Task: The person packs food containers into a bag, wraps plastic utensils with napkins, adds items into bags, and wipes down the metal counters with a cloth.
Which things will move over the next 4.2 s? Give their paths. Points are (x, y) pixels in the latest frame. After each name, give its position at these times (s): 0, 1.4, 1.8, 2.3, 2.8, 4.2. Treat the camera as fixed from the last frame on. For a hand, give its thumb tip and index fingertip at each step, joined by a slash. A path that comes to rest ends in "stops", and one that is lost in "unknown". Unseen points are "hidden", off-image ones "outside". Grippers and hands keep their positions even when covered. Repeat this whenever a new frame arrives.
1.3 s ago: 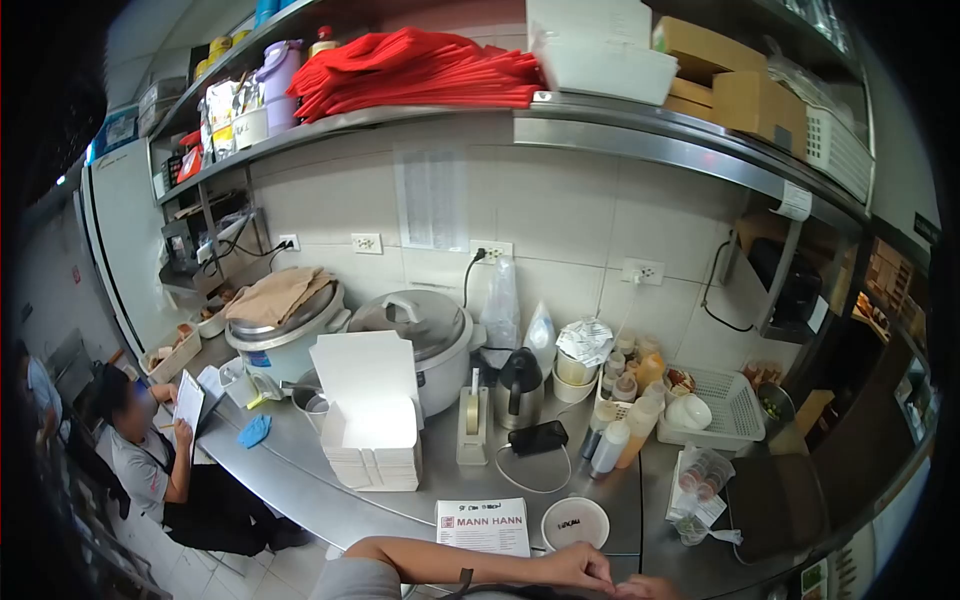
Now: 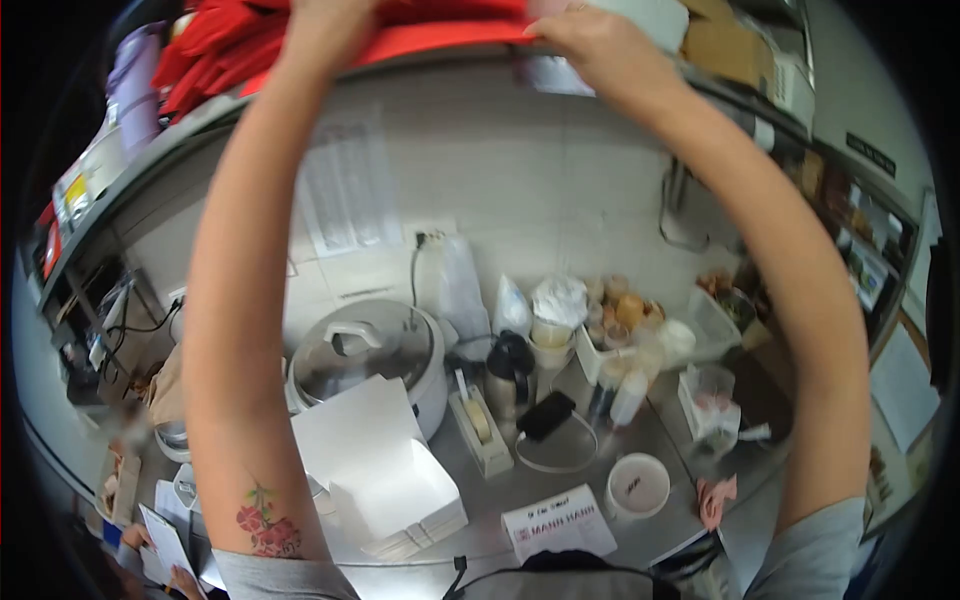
red tote bag: (413, 39) (563, 595) outside (501, 589) (511, 556) (539, 565)
stack of open white takeout boxes: (638, 22) (677, 443) (737, 342) (679, 5) outside hidden
left hand: (374, 10)/outside (531, 528)/(518, 521) (527, 594)/(512, 575) (454, 569)/(455, 570) (491, 550)/(487, 548) (483, 540)/(494, 532)
right hand: (562, 43)/(539, 33) (697, 471)/(688, 466) (821, 352)/(823, 332) unknown

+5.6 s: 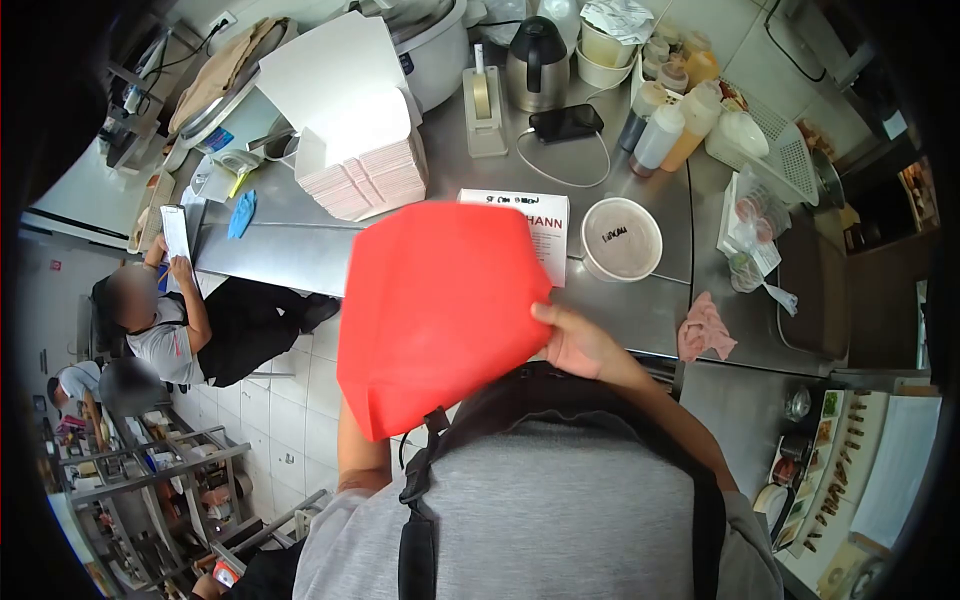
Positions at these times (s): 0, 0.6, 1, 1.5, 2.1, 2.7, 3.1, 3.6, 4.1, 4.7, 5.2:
red tote bag: (438, 312) (428, 299) (448, 272) (447, 258) (530, 240) (527, 239) (525, 303) (616, 288) (702, 394) (668, 313) (697, 268)
round white lidded tub: (621, 238) (621, 238) (621, 238) (621, 238) (621, 238) (621, 238) (621, 238) (621, 238) (621, 238) (662, 248) (674, 268)
left hand: (407, 317)/(409, 324) (524, 325)/(512, 305) (546, 311)/(522, 283) (554, 280)/(537, 257) (388, 199)/(408, 196) (413, 172)/(430, 126) (473, 285)/(504, 242) (496, 228)/(514, 213) (667, 309)/(679, 296) (638, 267)/(651, 251) (614, 245)/(635, 229)
right hand: (537, 304)/(515, 299) (528, 301)/(513, 301) (551, 283)/(533, 283) (556, 259)/(546, 248) (674, 303)/(688, 290) (605, 246)/(599, 206) (660, 251)/(667, 207) (725, 383)/(730, 357) (813, 393)/(817, 386) (681, 279)/(686, 253) (683, 326)/(668, 307)

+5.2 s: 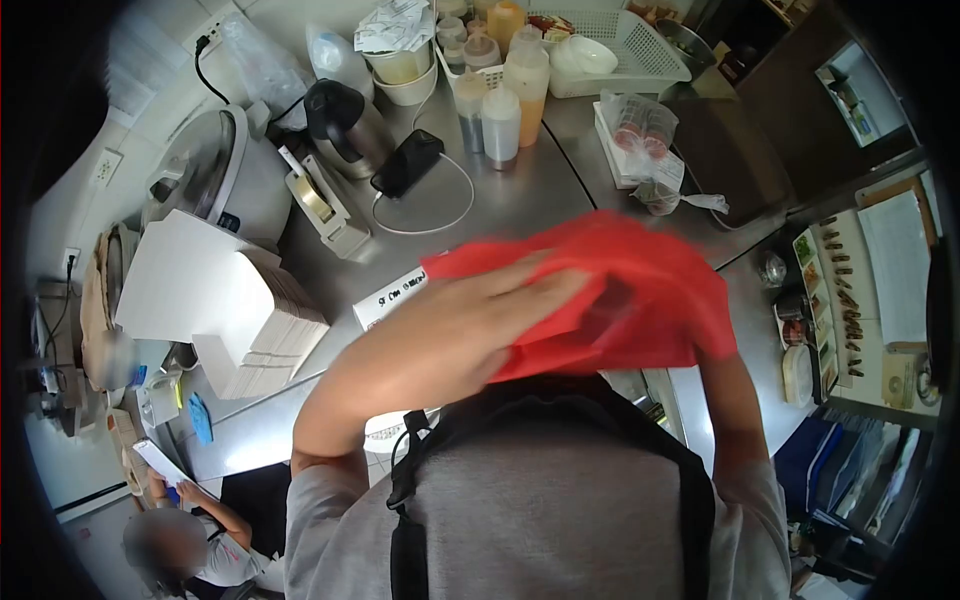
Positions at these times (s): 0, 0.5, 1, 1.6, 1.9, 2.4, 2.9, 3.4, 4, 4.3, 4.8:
red tote bag: (607, 300) (602, 274) (550, 249) (550, 249) (550, 249) (550, 249) (560, 203) (548, 245) (537, 270) (508, 282) (499, 275)
round white lidded tub: (586, 268) (606, 273) (582, 243) (582, 243) hidden hidden hidden hidden hidden hidden hidden
white Mann Hann box with handwriting: (390, 300) (390, 300) (390, 300) (435, 352) (437, 356) (423, 319) (564, 299) (564, 296) hidden hidden hidden
left hand: (513, 315)/(525, 283) (515, 339)/(515, 308) (488, 328)/(481, 293) (398, 353)/(388, 358) (404, 365)/(396, 360) (370, 405)/(339, 351) (491, 268)/(447, 251) (520, 351)/(475, 317) (416, 286)/(385, 273) (451, 290)/(430, 286) (422, 334)/(397, 323)
right hand: (625, 316)/(601, 303) (649, 264)/(635, 259) (628, 203)/(622, 197) (482, 374)/(472, 349) (459, 341)/(456, 318) (513, 276)/(461, 250) (606, 267)/(577, 277) (576, 259)/(556, 262) (559, 268)/(555, 229) (537, 282)/(527, 251) (543, 288)/(527, 269)

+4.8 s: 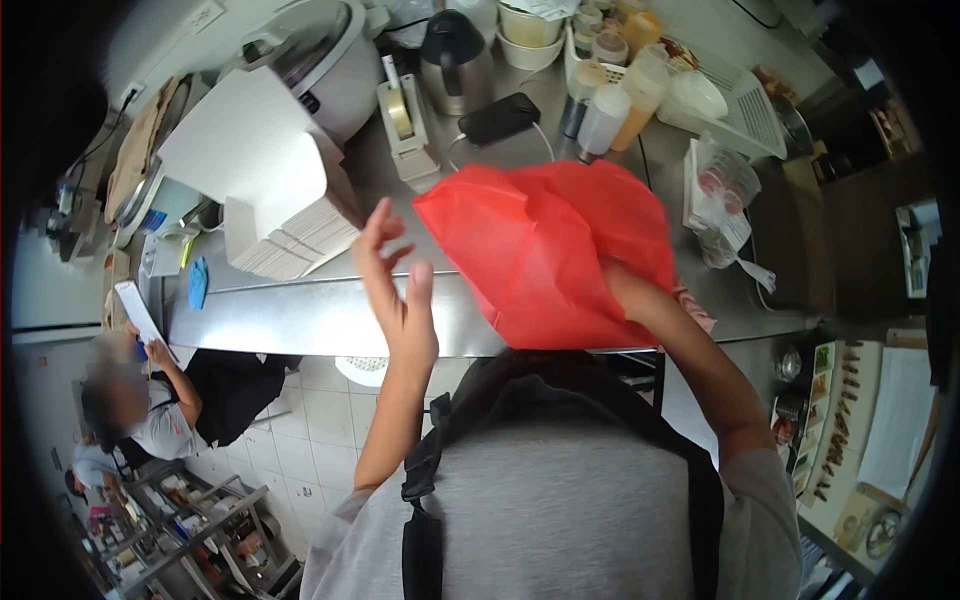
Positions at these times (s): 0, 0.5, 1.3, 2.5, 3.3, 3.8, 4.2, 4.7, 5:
red tote bag: (547, 255) (559, 237) (539, 260) (544, 253) (593, 234) (632, 238) (634, 226) (592, 225) (552, 251)
white Mann Hann box with handwriting: hidden (551, 226) (557, 254) (598, 255) stops
small knotted plastic bag: (723, 246) (723, 246) (723, 246) (737, 307) (634, 209) hidden hidden hidden hidden
left hand: (464, 272)/(444, 252) (515, 270)/(517, 247) (662, 363)/(666, 347) (556, 259)/(566, 227) (630, 140)/(650, 76) (727, 128)/(727, 123) (744, 210)/(751, 182) (658, 370)/(639, 331) (568, 326)/(545, 292)
right hand: (583, 284)/(575, 261) (504, 285)/(486, 249) (596, 279)/(578, 247) (742, 346)/(741, 290) (634, 228)/(626, 195) (606, 224)/(600, 198) (621, 240)/(611, 231) (710, 200)/(726, 153) (711, 195)/(712, 153)

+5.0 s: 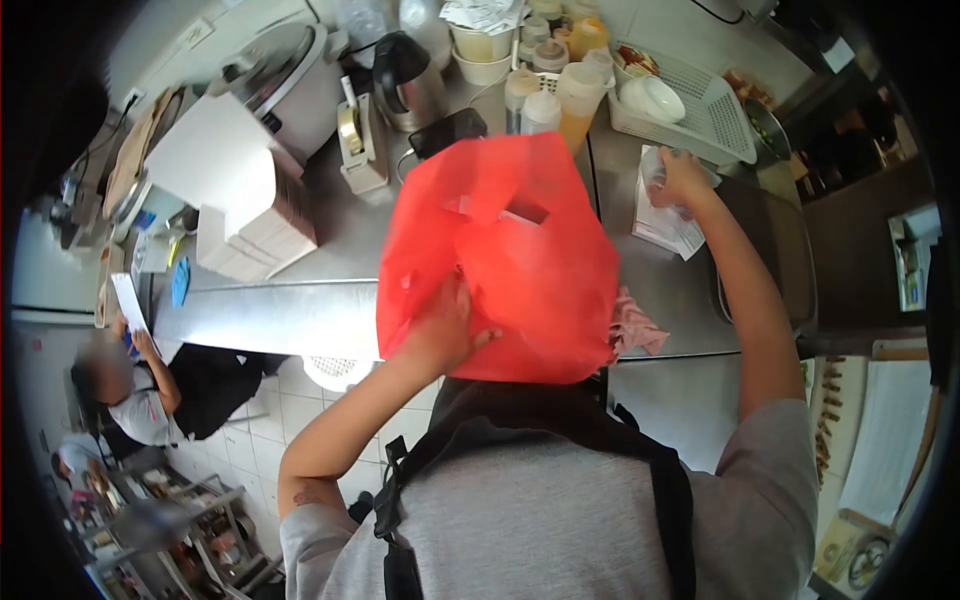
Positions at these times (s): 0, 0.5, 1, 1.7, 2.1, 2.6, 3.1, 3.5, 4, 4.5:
red tote bag: (498, 262) (483, 258) (479, 294) (490, 309) (498, 312) (516, 295) (514, 297) (554, 289) (516, 284) (544, 287)
clear bag of sauce cups: (670, 180) (676, 190) (718, 179) (472, 388) (477, 357) (530, 372) (502, 373) (543, 347) hidden hidden
white Mann Hann box: (657, 217) (657, 217) (657, 217) (657, 217) (657, 217) (657, 217) (657, 217) (657, 217) (673, 192) (673, 190)
left hand: (488, 332)/(469, 299) (456, 418)/(453, 367) (413, 413)/(427, 386) (409, 464)/(435, 457) (383, 476)/(411, 473) (515, 368)/(534, 338) (494, 394)/(521, 374) (545, 369)/(567, 349) (523, 359)/(537, 331) (645, 184)/(634, 173)
right hand: (657, 200)/(660, 156) (659, 227)/(658, 196) (735, 173)/(750, 149) (489, 408)/(472, 391) (468, 382)/(479, 381) (562, 362)/(546, 324) (617, 372)/(607, 368) (722, 260)/(716, 245) (670, 205)/(678, 200) (697, 231)/(697, 235)

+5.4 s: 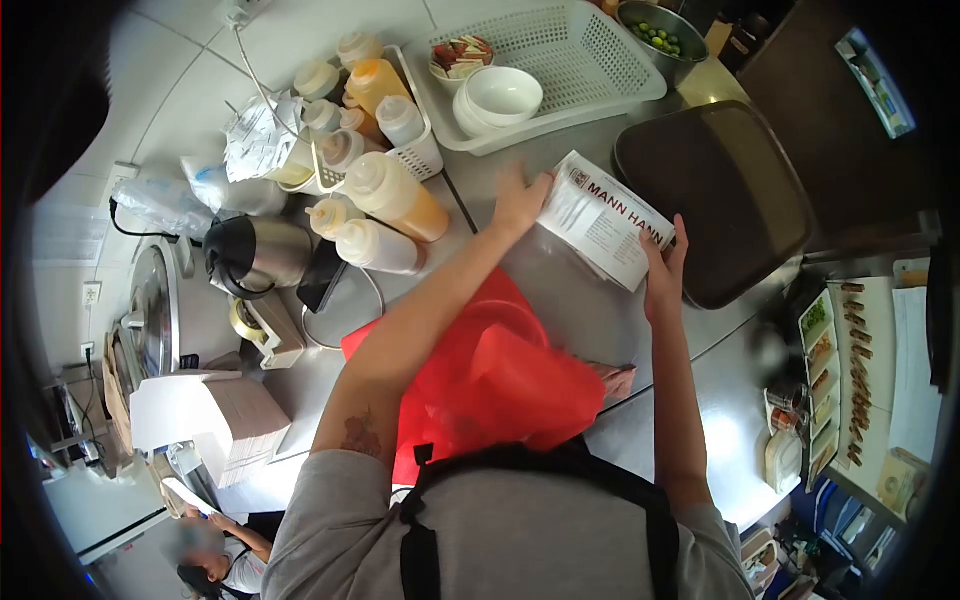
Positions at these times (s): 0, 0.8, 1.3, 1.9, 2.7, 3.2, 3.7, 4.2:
red tote bag: (487, 375) (487, 375) (487, 375) (527, 322) (433, 342) (425, 375) (423, 372) (412, 375)
white Mann Hann box: (606, 220) (597, 235) (634, 243) (424, 502) (372, 396) (382, 401) stops
left hand: (551, 174)/(528, 160) (585, 210)/(565, 180) (599, 282)/(580, 242) (323, 467)/(289, 448) (276, 449)/(273, 422) (269, 474)/(252, 450) (265, 484)/(267, 459) (229, 514)/(267, 508)
right hand: (647, 234)/(674, 218) (633, 292)/(637, 281) (659, 253)/(639, 232) (432, 471)/(411, 466) (366, 427)/(372, 389) (426, 506)/(396, 445) (480, 249)/(464, 221) (464, 225)/(455, 229)

